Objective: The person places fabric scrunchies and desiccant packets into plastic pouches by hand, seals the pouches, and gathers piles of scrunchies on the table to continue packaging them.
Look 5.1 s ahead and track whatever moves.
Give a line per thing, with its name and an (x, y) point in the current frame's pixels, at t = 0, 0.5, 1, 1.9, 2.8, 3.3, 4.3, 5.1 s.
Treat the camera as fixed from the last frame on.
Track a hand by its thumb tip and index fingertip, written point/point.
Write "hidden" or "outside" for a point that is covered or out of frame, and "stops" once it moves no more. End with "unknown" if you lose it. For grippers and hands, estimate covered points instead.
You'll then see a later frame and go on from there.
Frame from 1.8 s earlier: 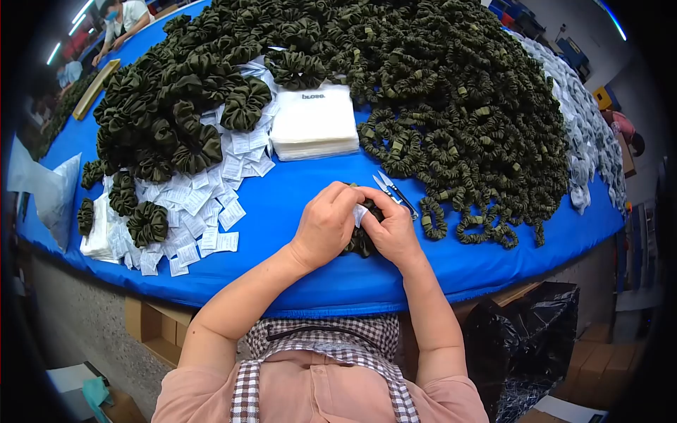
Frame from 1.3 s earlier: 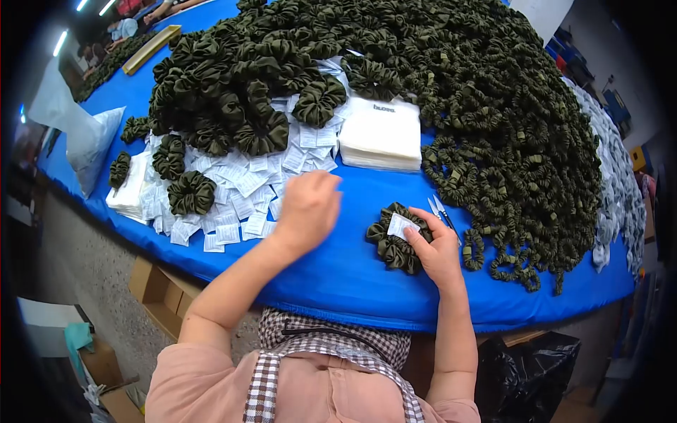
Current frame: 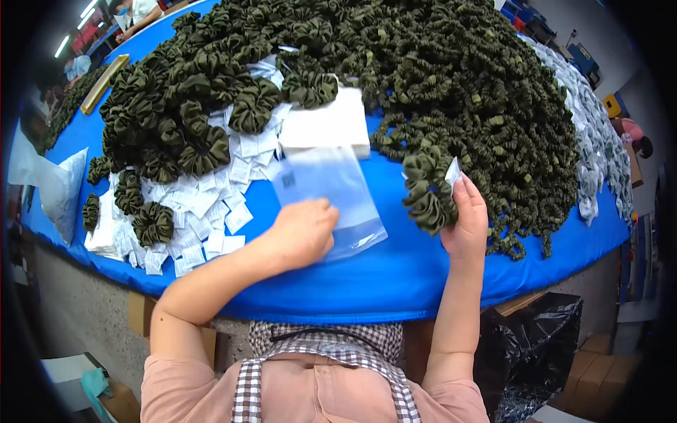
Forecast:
large green scrunchie: (428, 192) (366, 273) (348, 269) (339, 215) (325, 211) (323, 214) (327, 215) (319, 224)
white desiccant packet: (454, 172) (369, 259) (346, 253) (340, 203) (323, 197) (322, 198) (324, 201) (315, 210)
frosted plastic pouch: (330, 201) (315, 227) (303, 219) (345, 211) (329, 218) (326, 222) (329, 227) (320, 232)
left hand: (323, 224)/(317, 223) (334, 263)/(331, 261) (345, 292)/(347, 254) (311, 247)/(303, 230) (304, 269)/(305, 281) (300, 269)/(298, 278) (288, 261)/(289, 257) (288, 267)/(283, 269)
right hand: (445, 189)/(442, 170) (375, 269)/(380, 247) (370, 239)/(371, 225) (337, 268)/(329, 254) (315, 280)/(318, 279) (313, 278)/(313, 282) (535, 313)/(538, 310) (356, 268)/(359, 268)

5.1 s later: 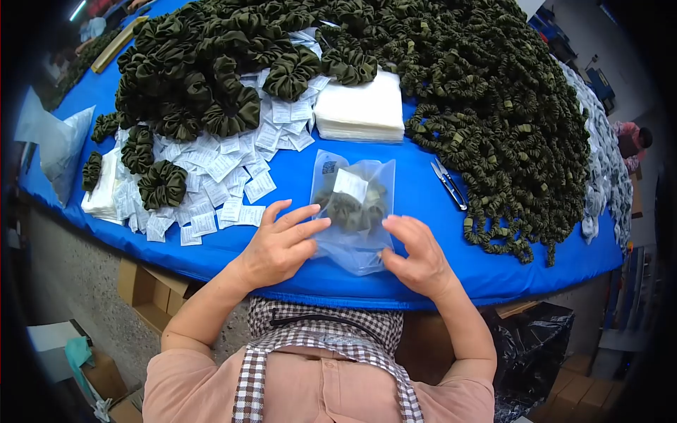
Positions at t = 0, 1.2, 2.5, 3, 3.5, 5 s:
large green scrunchie: (352, 201) (349, 201) (605, 118) hidden hidden hidden
frosted plastic pouch: (352, 209) (349, 201) (606, 119) hidden hidden hidden
large green scrunchie: (291, 73) (291, 73) (291, 73) (297, 63) (359, 203) (352, 203)
thin green scrunchie: hidden hidden hidden (426, 126) (413, 193) (337, 286)
left hand: (312, 244)/(307, 246) (311, 206)/(305, 213) (327, 229)/(326, 190) (282, 78)/(285, 72) (345, 228)/(344, 219) (318, 279)/(326, 282)
right hand: (384, 251)/(388, 250) (382, 210)/(386, 215) (604, 176)/(599, 171) (442, 130)/(438, 117) (418, 199)/(415, 188) (366, 273)/(362, 281)

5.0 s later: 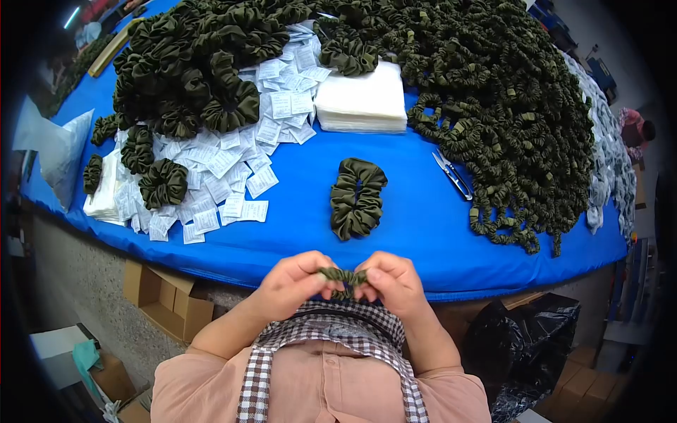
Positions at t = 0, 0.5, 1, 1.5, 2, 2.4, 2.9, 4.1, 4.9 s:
large green scrunchie: (358, 198) (358, 198) (355, 209) (360, 209) (371, 215) (414, 203) (426, 202) (377, 236) (384, 192)
thin green scrunchie: (343, 280) (356, 235) (363, 196) (368, 199) (377, 195) hidden hidden hidden hidden
white desiccant packet: (261, 181) (261, 181) (272, 182) (285, 184) (366, 205) (416, 197) (431, 198) (382, 230) (389, 189)
frosted plastic pouch: hidden hidden hidden hidden (367, 91) (367, 91) (368, 89) (329, 207) (391, 197)
left hand: (323, 273)/(331, 276) (344, 234)/(346, 233) (289, 193)/(281, 185) (281, 192)/(283, 185) (359, 201)/(355, 199) (347, 115)/(345, 115) (349, 78)/(346, 78) (371, 248)/(376, 229) (360, 205)/(376, 181)
right hand: (372, 266)/(368, 275) (369, 227)/(371, 234) (363, 192)/(373, 172) (374, 206)/(380, 178) (378, 207)/(375, 190) (417, 203)/(419, 184) (435, 202)/(444, 181) (392, 234)/(400, 221) (401, 259)/(405, 261)

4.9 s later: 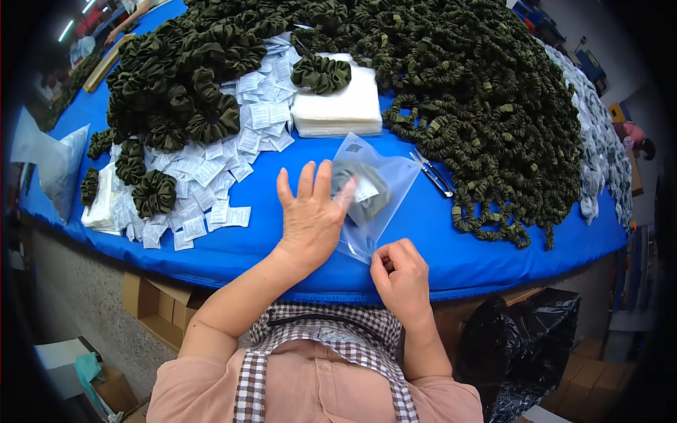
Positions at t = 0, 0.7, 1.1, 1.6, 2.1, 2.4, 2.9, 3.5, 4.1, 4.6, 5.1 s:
large green scrunchie: (358, 192) (341, 173) (332, 182) (331, 184) (331, 178) (330, 185) (331, 183) (332, 189) (331, 186) (338, 185) (379, 185)
white desiccant packet: (363, 189) (355, 168) (348, 175) (346, 177) (344, 173) (343, 179) (343, 179) (344, 193) (341, 191) (329, 180) (377, 183)
frosted plastic pouch: (366, 197) (344, 185) (338, 189) (337, 192) (333, 190) (335, 197) (334, 196) (334, 197) (334, 186) (338, 188) (382, 186)
left hand: (337, 207)/(350, 182) (315, 230)/(312, 229) (311, 242)/(314, 252) (312, 248)/(313, 257) (308, 244)/(307, 250) (294, 241)/(291, 248) (293, 227)/(300, 216) (297, 236)/(297, 237) (293, 202)/(292, 204) (305, 186)/(304, 156) (328, 154)/(333, 117)
right hand: (380, 258)/(383, 259) (353, 223)/(348, 202) (326, 248)/(324, 243) (325, 254)/(326, 255) (344, 242)/(342, 238) (497, 260)/(506, 249) (537, 291)/(540, 286) (368, 234)/(366, 233) (369, 204)/(375, 210) (336, 195)/(350, 153) (423, 177)/(421, 175)

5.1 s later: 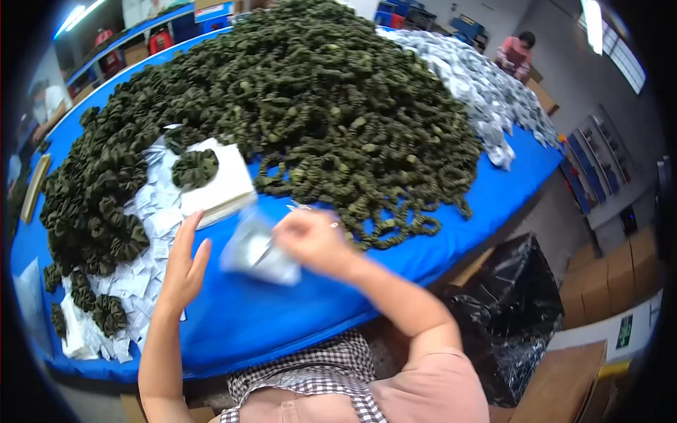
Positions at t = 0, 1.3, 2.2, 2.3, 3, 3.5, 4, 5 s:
large green scrunchie: (196, 169) (196, 169) (196, 169) (196, 169) (196, 169) (196, 169) (196, 169) (264, 273)
thin green scrunchie: hidden (266, 193) (231, 299) (229, 304) (262, 351) (247, 331) (252, 335) (246, 274)
left hand: (211, 241)/(205, 209) (203, 309)/(197, 290) (229, 313)/(220, 299) (233, 319)/(226, 307) (245, 353)/(241, 338) (227, 327)/(221, 314) (229, 331)/(224, 315) (183, 312)/(179, 305)
right hand: (287, 228)/(287, 227) (262, 195)/(263, 188) (236, 294)/(233, 289) (235, 306)/(233, 302) (264, 345)/(268, 351) (265, 301)/(254, 309) (249, 321)/(250, 328) (245, 265)/(261, 257)

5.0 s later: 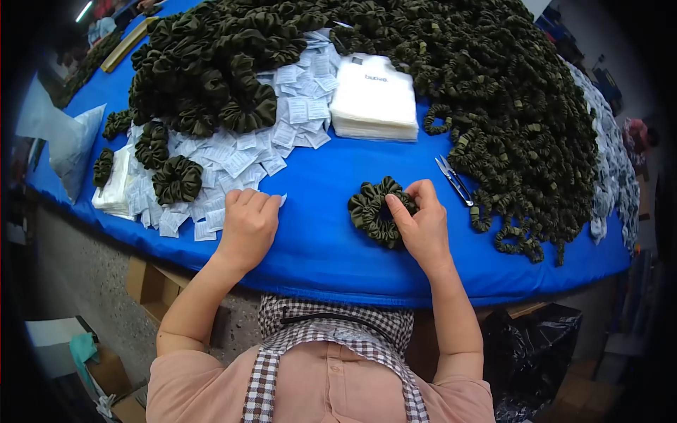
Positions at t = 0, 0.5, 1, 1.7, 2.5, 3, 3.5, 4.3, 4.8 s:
large green scrunchie: (382, 213) (392, 216) (413, 201) (464, 226) (387, 241) (386, 183) (388, 168) (377, 175) (381, 177)
thin green scrunchie: (383, 208) (391, 208) (413, 199) (464, 225) hidden hidden hidden hidden hidden
white desiccant packet: (278, 201) (393, 211) (420, 204) (485, 233) (386, 238) (386, 180) (394, 165) (387, 172) (388, 172)
frosted plastic pouch: (374, 95) (374, 95) (382, 93) (368, 197) (355, 198) (386, 194) (383, 183) (379, 187) (379, 187)
left hand: (282, 214)/(283, 205) (382, 204)/(382, 202) (364, 101)/(362, 100) (369, 221)/(365, 218) (378, 265)/(393, 233) (378, 218)/(389, 181) (341, 228)/(339, 220) (341, 234)/(344, 243) (340, 230)/(340, 239)
right hand: (389, 199)/(407, 199) (395, 205)/(405, 197) (421, 201)/(427, 188) (478, 232)/(484, 218) (406, 229)/(413, 218) (407, 253)/(408, 247) (383, 225)/(378, 212) (354, 244)/(358, 243) (391, 234)/(396, 231)

